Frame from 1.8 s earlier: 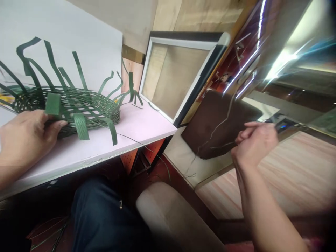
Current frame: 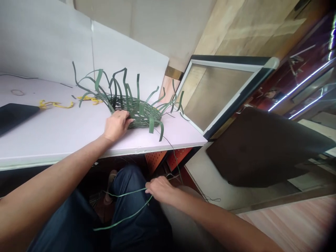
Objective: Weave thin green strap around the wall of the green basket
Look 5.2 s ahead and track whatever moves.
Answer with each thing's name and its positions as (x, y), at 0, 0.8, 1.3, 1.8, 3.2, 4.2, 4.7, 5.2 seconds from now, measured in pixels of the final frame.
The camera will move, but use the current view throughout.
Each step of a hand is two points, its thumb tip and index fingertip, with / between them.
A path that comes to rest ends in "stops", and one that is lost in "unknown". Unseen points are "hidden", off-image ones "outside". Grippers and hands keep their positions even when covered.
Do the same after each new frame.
thin green strap: (143, 190) (129, 164) (132, 160) (124, 169) (163, 136) (148, 179) (143, 196) hidden
right hand: (147, 191)/(150, 190) (128, 180)/(126, 165) (133, 160)/(131, 161) (126, 167)/(125, 173) (156, 111)/(157, 113) unknown

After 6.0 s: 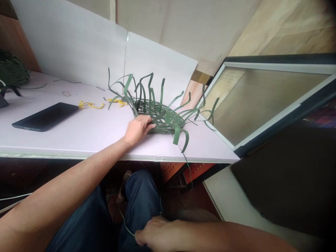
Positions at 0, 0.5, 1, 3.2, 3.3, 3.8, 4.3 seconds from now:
thin green strap: hidden hidden hidden hidden (215, 173) (139, 172) (141, 166)
left hand: (154, 125)/(150, 126) (155, 125)/(150, 126) (155, 125)/(151, 126) (158, 125)/(150, 126) (158, 125)/(150, 126) (155, 124)/(149, 125) (149, 126)/(149, 119)

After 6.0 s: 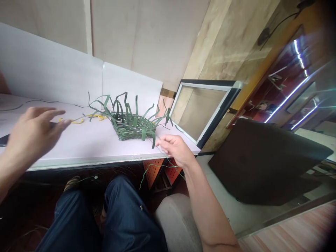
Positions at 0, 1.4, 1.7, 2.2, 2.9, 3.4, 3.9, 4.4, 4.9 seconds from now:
thin green strap: (163, 162) (134, 156) (130, 157) (158, 161) (158, 156) (152, 158) (150, 158) (165, 174) (165, 177)
right hand: (157, 143)/(157, 149) (136, 153)/(130, 152) (129, 158)/(126, 165) (152, 135)/(151, 143) (149, 126)/(148, 133) (144, 132)/(143, 138) (145, 134)/(144, 138) (147, 125)/(148, 131) (141, 132)/(142, 134)

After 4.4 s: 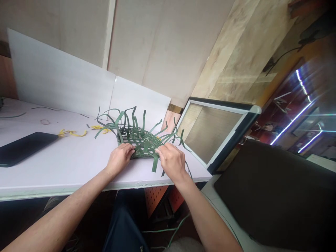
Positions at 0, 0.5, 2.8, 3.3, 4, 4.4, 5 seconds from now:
thin green strap: (181, 221) (176, 219) (197, 168) outside (130, 250) (122, 248) (75, 247)
right hand: (159, 148)/(159, 155) (148, 152)/(150, 156) (207, 172)/(212, 174) (190, 160)/(201, 167) (133, 175)/(145, 186) (172, 170)/(178, 177) outside/(84, 239)

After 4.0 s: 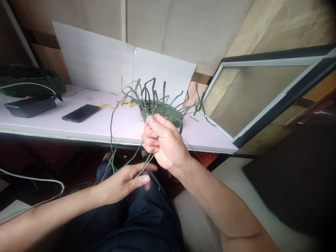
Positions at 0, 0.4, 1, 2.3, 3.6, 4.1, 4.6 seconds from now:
thin green strap: (147, 161) (143, 164) (117, 159) (176, 178) (180, 163) (144, 157) (150, 141)
left hand: (149, 178)/(153, 178) (125, 168)/(116, 182) (119, 151)/(113, 158) (170, 176)/(162, 190) (138, 128)/(139, 133) (160, 156)/(160, 172) unknown
right hand: (146, 112)/(156, 124) (183, 122)/(189, 130) (142, 181)/(122, 160) unknown

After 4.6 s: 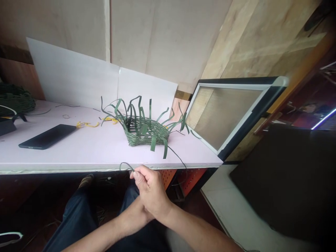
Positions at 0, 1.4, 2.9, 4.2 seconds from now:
thin green strap: (132, 169) (153, 156) (156, 123) (175, 164)
right hand: (134, 171)/(132, 180) (154, 156)/(153, 163) (160, 127)/(157, 130) (149, 132)/(147, 132)

